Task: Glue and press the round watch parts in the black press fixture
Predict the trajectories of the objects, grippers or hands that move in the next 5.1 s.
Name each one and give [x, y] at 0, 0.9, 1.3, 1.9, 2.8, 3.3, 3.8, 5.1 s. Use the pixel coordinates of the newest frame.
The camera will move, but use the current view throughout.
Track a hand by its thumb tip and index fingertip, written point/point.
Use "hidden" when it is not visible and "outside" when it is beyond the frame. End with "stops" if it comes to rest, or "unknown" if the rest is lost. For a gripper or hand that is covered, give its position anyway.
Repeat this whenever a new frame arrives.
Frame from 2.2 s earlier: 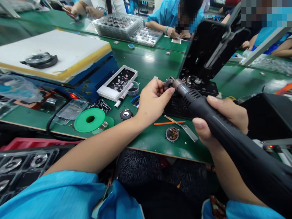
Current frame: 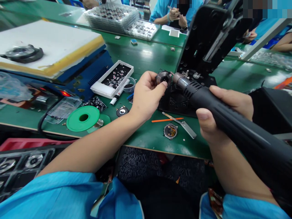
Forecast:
left hand: [166, 83]/[158, 82] [166, 83]/[159, 83] [165, 84]/[159, 82] [167, 82]/[159, 82] [167, 82]/[160, 83] [167, 82]/[160, 83] [172, 80]/[160, 82] [169, 82]/[159, 83]
right hand: [194, 119]/[211, 88] [191, 118]/[213, 86] [190, 117]/[213, 87] [191, 116]/[213, 86] [197, 116]/[223, 86] [197, 116]/[220, 86] [188, 123]/[209, 90] [187, 116]/[209, 88]

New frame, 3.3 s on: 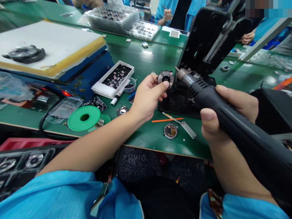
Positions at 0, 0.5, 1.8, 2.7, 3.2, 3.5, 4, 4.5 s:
black electric screwdriver: [236, 127] [231, 127] [229, 127] [230, 127] [230, 127] [229, 127] [229, 127] [232, 128]
left hand: [167, 83]/[160, 84] [173, 80]/[160, 83] [169, 83]/[160, 83] stops
right hand: [197, 116]/[219, 87] [188, 123]/[209, 90] [187, 116]/[209, 89] [186, 117]/[209, 89] [185, 120]/[207, 90] [184, 119]/[208, 90] [184, 117]/[208, 88] [190, 119]/[211, 90]

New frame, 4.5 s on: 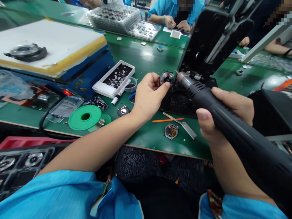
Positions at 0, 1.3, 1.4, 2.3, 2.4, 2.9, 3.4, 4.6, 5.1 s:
black electric screwdriver: [234, 128] [237, 129] [237, 129] hidden outside outside outside hidden hidden
round silver and black watch back cover: [167, 79] [166, 80] [166, 80] [167, 74] [168, 75] [165, 74] [165, 75] [173, 75] [72, 158]
left hand: [170, 83]/[161, 84] [168, 83]/[162, 85] [168, 83]/[162, 85] [172, 85]/[163, 80] [171, 87]/[163, 80] [169, 83]/[161, 78] [169, 82]/[161, 78] [172, 80]/[167, 82] [71, 160]/[67, 153]
right hand: [191, 120]/[213, 91] [196, 113]/[216, 88] [197, 114]/[217, 88] unknown

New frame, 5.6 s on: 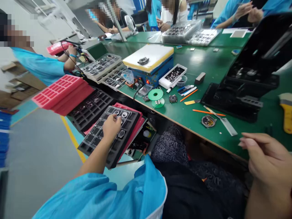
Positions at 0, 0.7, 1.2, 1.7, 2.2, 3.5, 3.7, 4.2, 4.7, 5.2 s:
round silver and black watch back cover: [115, 117] [120, 121] stops
round watch case with gold ribbon cable: [209, 121] [209, 121] [207, 122] [214, 109] [219, 112] [225, 123] [224, 123] [226, 121] [219, 116] [217, 116]
black tweezers: [269, 130] [269, 130] [269, 130] [269, 130] [269, 130] [269, 130] [269, 130] [269, 130] [262, 131] [256, 132]
left hand: [120, 117]/[118, 116] [196, 118]/[198, 112] [207, 130]/[205, 119] [214, 102]/[213, 114] [220, 108]/[217, 115] [232, 140]/[219, 119] [232, 141]/[220, 118] [228, 136]/[223, 116] [223, 124]/[220, 109] [220, 127]/[220, 109]
right hand: [243, 137]/[241, 134] [236, 133]/[232, 132] [235, 134]/[232, 130] [229, 133]/[227, 129] [223, 130]/[230, 117] [211, 130]/[222, 112] [211, 130]/[222, 113] [215, 130]/[224, 110] [236, 129]/[252, 110] [246, 141]/[251, 135]

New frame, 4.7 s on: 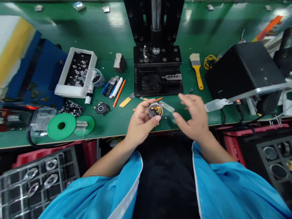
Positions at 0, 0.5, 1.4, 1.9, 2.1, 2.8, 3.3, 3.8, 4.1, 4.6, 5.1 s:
round watch case with gold ribbon cable: [156, 111] [154, 110] [155, 108] [136, 82] [126, 61] [132, 76] [134, 76] [134, 77] [135, 77] [136, 77] [139, 78]
black tweezers: [189, 101] [187, 99] [180, 108] [191, 89] [169, 67] [158, 85] [161, 87] [160, 89] [160, 89] [164, 87] [168, 83]
left hand: [162, 118]/[154, 101] [162, 119]/[154, 100] [164, 116]/[154, 97] [152, 98]/[131, 65] [146, 81]/[119, 44] [149, 92]/[131, 60] [151, 94]/[130, 62] [149, 94]/[133, 61] [149, 93]/[133, 62] [150, 94]/[133, 62] [155, 93]/[138, 62]
right hand: [173, 114]/[176, 93] [184, 113]/[185, 105] [176, 110]/[175, 102] [169, 85]/[168, 75] [148, 68]/[139, 42] [143, 83]/[135, 79] [145, 83]/[136, 79] [144, 85]/[135, 82] [143, 86]/[134, 84] [147, 82]/[138, 77] [149, 84]/[144, 74]

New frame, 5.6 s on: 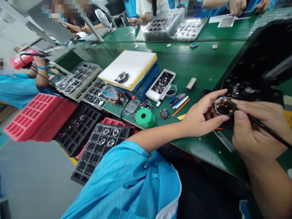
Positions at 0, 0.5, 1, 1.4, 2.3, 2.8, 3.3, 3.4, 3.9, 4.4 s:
black tweezers: [260, 124] [258, 127] [259, 128] [255, 129] [253, 130] [256, 130] [261, 128] [260, 128] [258, 128] [253, 129]
left hand: [237, 122]/[228, 90] [238, 124]/[229, 95] [237, 122]/[229, 94] [231, 121]/[230, 93] [232, 123]/[230, 95] stops
right hand: [229, 115]/[236, 105] [226, 117]/[232, 110] [225, 116]/[230, 112] [230, 114]/[228, 112] [229, 116]/[228, 113] [231, 115]/[231, 113] [236, 114]/[234, 111] [235, 114]/[233, 112] [234, 114]/[232, 112] [230, 116]/[228, 114]

